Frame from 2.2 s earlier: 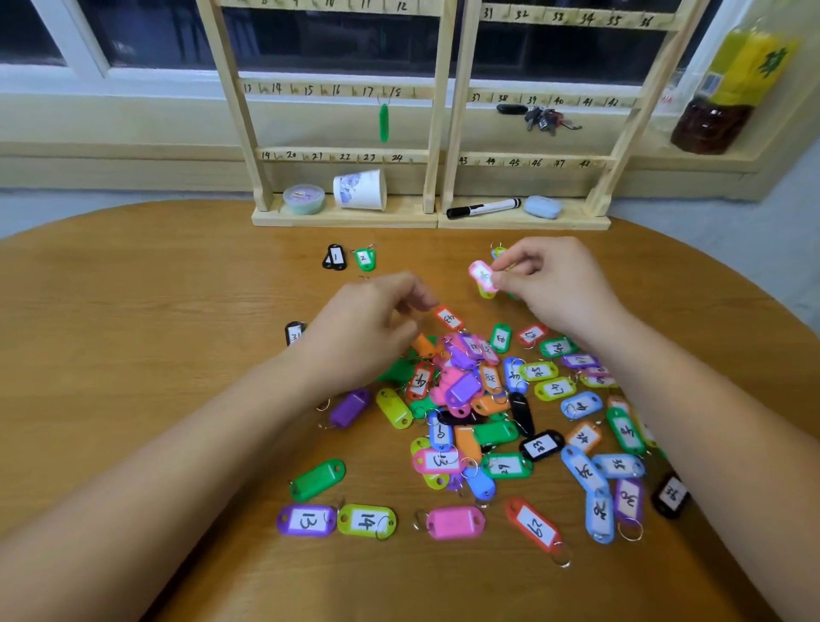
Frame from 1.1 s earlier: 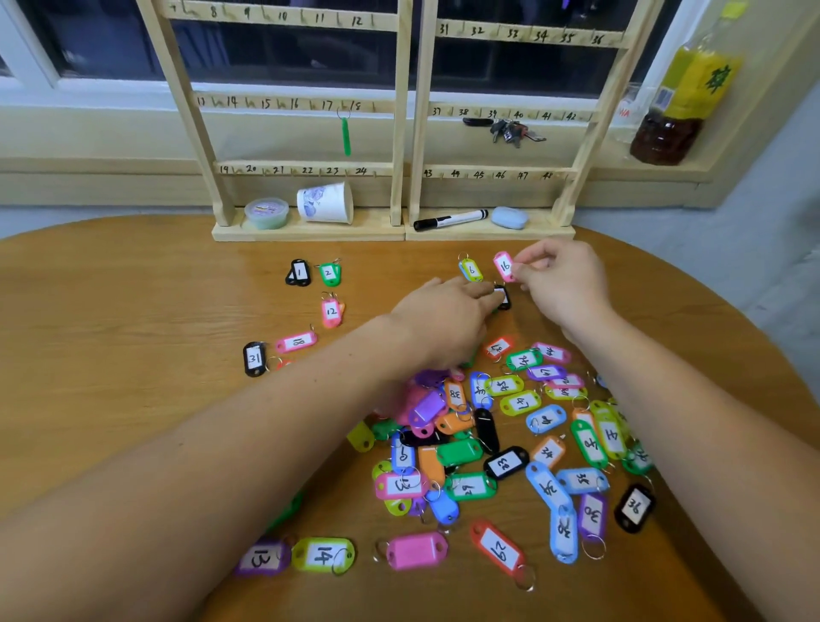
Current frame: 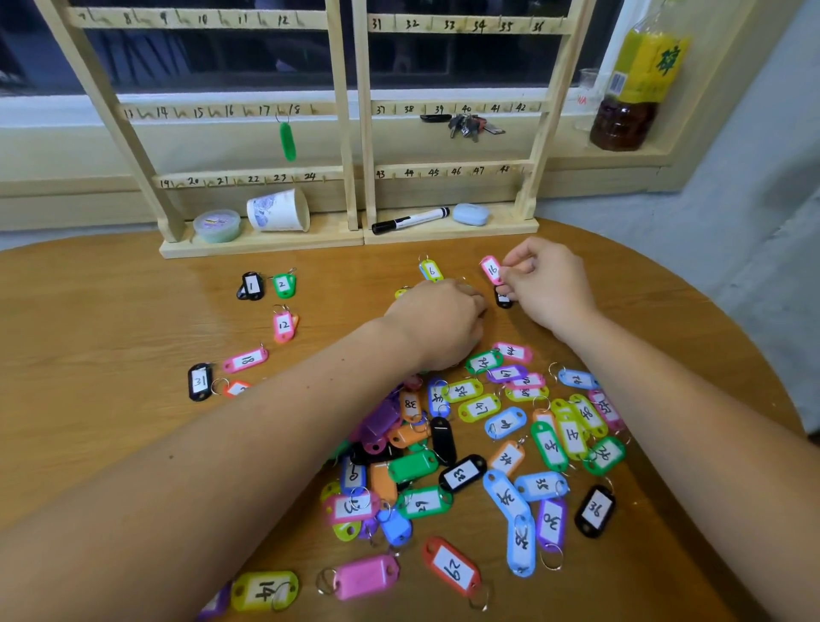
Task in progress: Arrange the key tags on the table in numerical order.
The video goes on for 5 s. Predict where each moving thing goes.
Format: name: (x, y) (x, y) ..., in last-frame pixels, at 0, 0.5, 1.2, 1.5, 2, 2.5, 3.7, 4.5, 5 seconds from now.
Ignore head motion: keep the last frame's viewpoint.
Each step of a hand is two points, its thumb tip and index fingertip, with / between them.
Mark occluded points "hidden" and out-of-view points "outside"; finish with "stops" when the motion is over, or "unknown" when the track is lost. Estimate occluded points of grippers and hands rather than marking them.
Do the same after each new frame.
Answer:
pink key tag 16: (492, 271) (469, 272) (421, 298) stops
yellow key tag 14: (264, 591) (264, 591) (264, 591) (264, 591) (264, 591) (264, 591) (264, 591) (267, 596) (263, 560)
purple key tag 13: (215, 600) (215, 600) (215, 600) (215, 600) (215, 600) (215, 600) (215, 600) (215, 600) (198, 596)
left hand: (484, 311)/(483, 297) (389, 278)/(413, 266) (291, 347)/(310, 336) (291, 349)/(308, 341) (283, 350)/(299, 340) (266, 362)/(286, 348) (183, 612)/(212, 558) (253, 617)/(244, 584) outside/(190, 577)
right hand: (507, 267)/(507, 265) (477, 271)/(483, 266) (438, 296)/(436, 302) (453, 280)/(445, 291) (454, 286)/(427, 284) (499, 273)/(467, 254) (350, 600)/(350, 565) (305, 615)/(311, 588) (283, 577)/(294, 574)

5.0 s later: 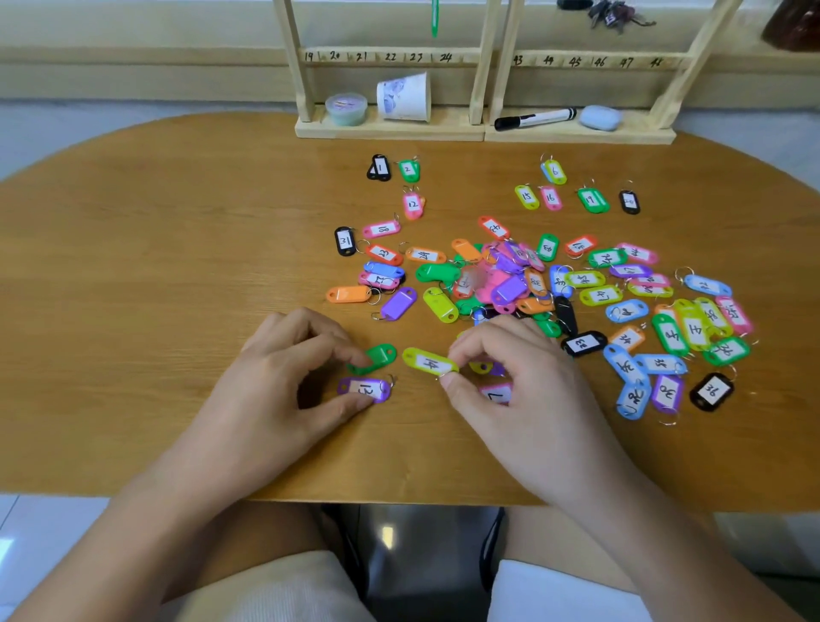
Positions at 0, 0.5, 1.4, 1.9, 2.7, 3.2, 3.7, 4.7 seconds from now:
pink key tag 7: (497, 394) (497, 394) (497, 394) (497, 394) (497, 394) (497, 394) (497, 397) (499, 356)
yellow key tag 14: (430, 363) (463, 305) (465, 206) stops
purple key tag 13: (366, 389) (371, 388) (409, 214) (409, 199) (445, 212) stops
green key tag 20: (374, 358) (374, 358) (374, 358) (374, 358) (374, 358) (374, 358) (370, 354) (399, 396)
left hand: (370, 401)/(369, 368) (378, 393)/(372, 380) (396, 217)/(408, 194) (403, 191)/(409, 182) (449, 195)/(438, 195) (413, 237)/(408, 224) (385, 364)/(383, 342) (356, 371)/(393, 343)
right hand: (448, 376)/(458, 375) (474, 323)/(489, 313) (480, 195)/(476, 192) (469, 187)/(462, 189) (495, 176)/(489, 185) (493, 277)/(487, 277) (507, 409)/(504, 392) (513, 363)/(514, 346)

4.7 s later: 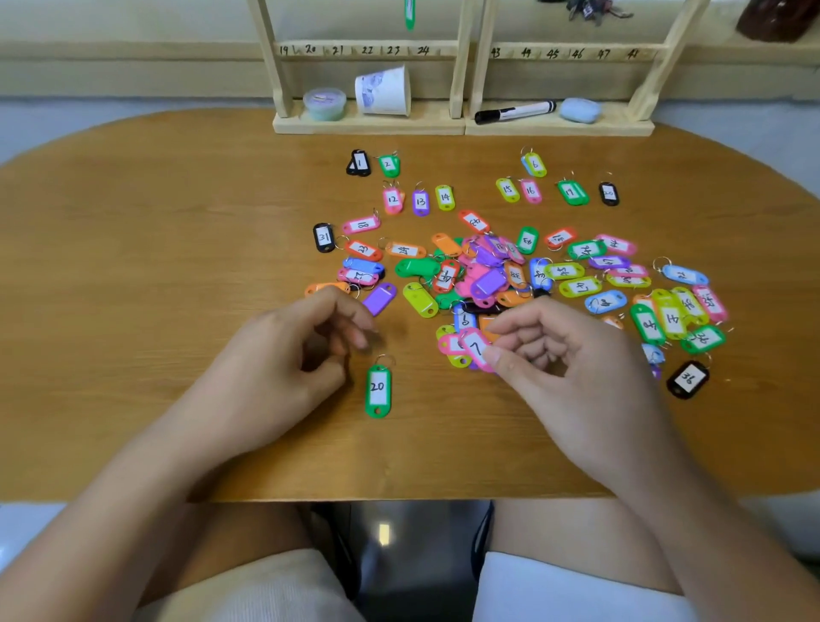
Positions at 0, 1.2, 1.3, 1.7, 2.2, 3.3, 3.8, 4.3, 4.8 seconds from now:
pink key tag 7: (477, 349) (482, 341) (481, 341) (481, 340) (505, 284) (558, 160) stops
green key tag 20: (378, 391) (378, 391) (378, 391) (375, 381) hidden (450, 209) (454, 212) (468, 197) (485, 224)
left hand: (334, 367)/(370, 338) (325, 301)/(333, 284) (336, 320)/(332, 310) (405, 392)/(384, 353) (404, 363)/(419, 320) (434, 191)/(434, 195) (438, 197)/(436, 196) (449, 195)/(442, 187) (474, 207)/(457, 194)
right hand: (490, 355)/(491, 339) (494, 351)/(501, 334) (492, 350)/(499, 332) (493, 349)/(500, 331) (518, 297)/(525, 277) (561, 158)/(561, 153) (583, 143)/(575, 145) (487, 201)/(488, 203) (494, 228)/(494, 220)

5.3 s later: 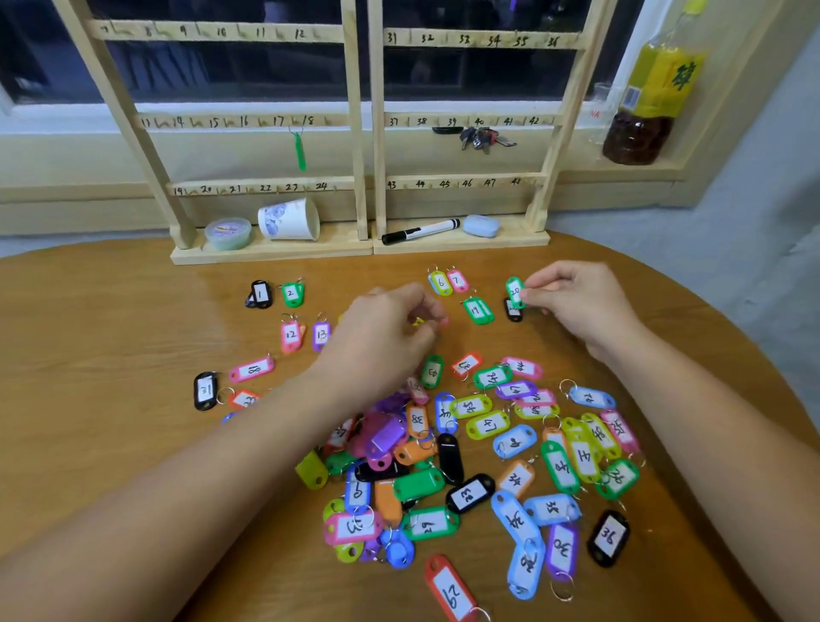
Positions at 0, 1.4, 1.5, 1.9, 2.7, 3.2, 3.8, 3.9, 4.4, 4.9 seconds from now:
green key tag 20: (515, 292) hidden hidden (513, 309) stops
pink key tag 13: (354, 527) (354, 527) (354, 527) (354, 527) (339, 541) (363, 479) (344, 455) (347, 449) (331, 447) (324, 413)
yellow key tag 15: (311, 469) (311, 469) (311, 469) (305, 468) (268, 505) (268, 532) outside outside outside (255, 486)
left hand: (428, 324)/(438, 321) (374, 340)/(399, 330) (358, 363)/(378, 354) (291, 456)/(310, 438) (283, 537)/(275, 500) (289, 501)/(300, 475) (280, 537)/(278, 502) (268, 540)/(272, 485) outside/(237, 619) (263, 495)/(268, 463)
right hand: (518, 296)/(524, 288) (504, 330)/(502, 329) (488, 357)/(485, 356) (387, 507)/(381, 495) (345, 542)/(354, 538) (369, 487)/(375, 483) (365, 470)/(355, 450) (365, 457)/(355, 442) (352, 449)/(339, 443) (336, 422)/(332, 384)

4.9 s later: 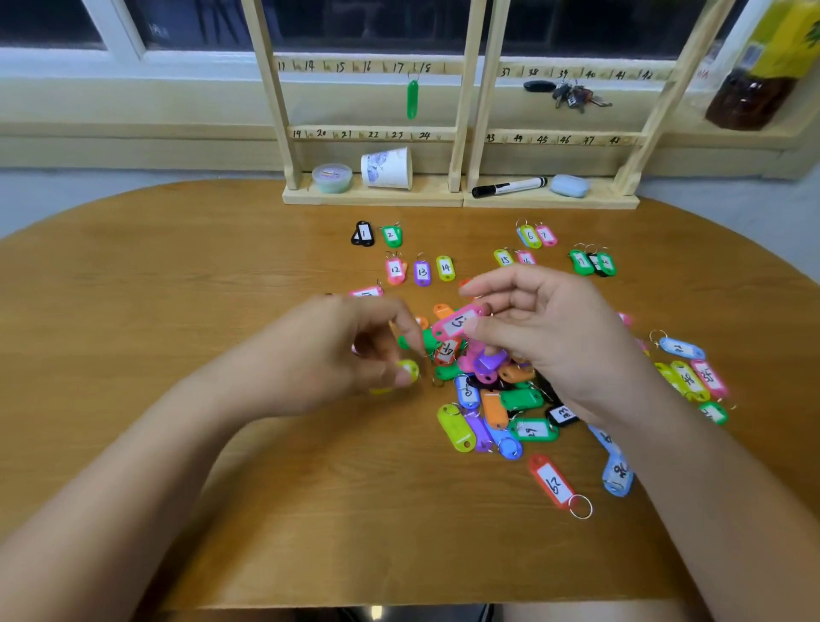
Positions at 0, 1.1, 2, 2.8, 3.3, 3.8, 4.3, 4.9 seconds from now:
pink key tag 13: (459, 322) (430, 243) hidden (430, 272) stops
yellow key tag 15: (400, 375) (395, 290) (399, 291) (503, 249) (499, 260) (498, 261) (498, 261) (473, 266)
left hand: (407, 381)/(415, 355) (386, 279)/(392, 273) (390, 275)/(385, 272) (400, 302)/(404, 294) (395, 294)/(397, 290) stops
right hand: (469, 331)/(467, 298) (433, 251)/(444, 244) (404, 294)/(411, 291) (508, 252)/(514, 251) (506, 258)/(508, 259) (531, 258)/(538, 258) (517, 253)/(521, 253) (475, 260)/(481, 261)

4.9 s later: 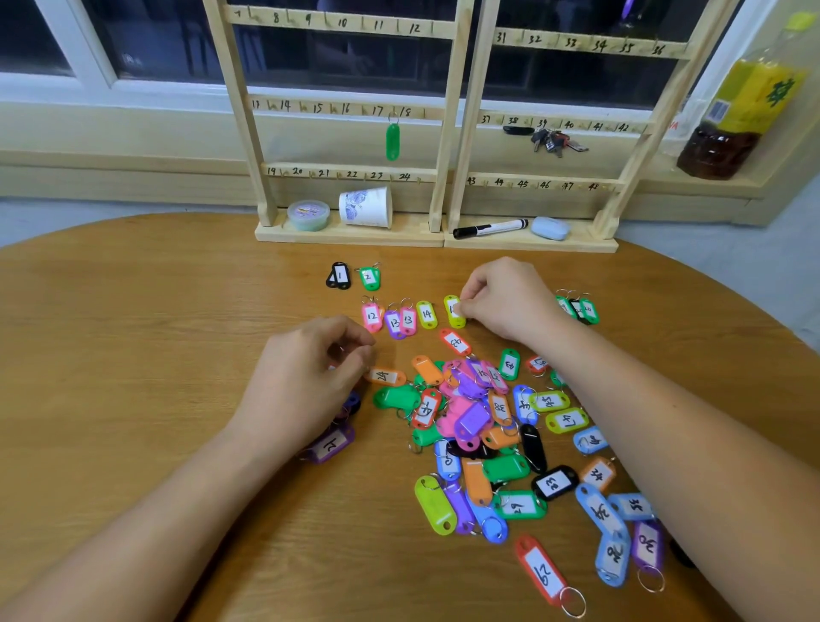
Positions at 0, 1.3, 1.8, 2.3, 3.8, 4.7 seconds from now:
purple key tag: (471, 421) (471, 421) (476, 421) (480, 403) hidden hidden
green key tag: (397, 399) (397, 399) (395, 399) (383, 390) (379, 407) (368, 368)
green key tag 1: hidden hidden hidden (404, 403) (403, 419) (409, 383)
left hand: (366, 349)/(370, 348) (388, 387)/(395, 372) (401, 418)/(403, 391) (377, 376)/(385, 376) (389, 422)/(391, 403) (375, 345)/(373, 345)
right hand: (456, 305)/(462, 306) (506, 368)/(505, 363) (466, 436)/(453, 406) (484, 423)/(474, 403) (405, 412)/(403, 392) (427, 382)/(413, 382)

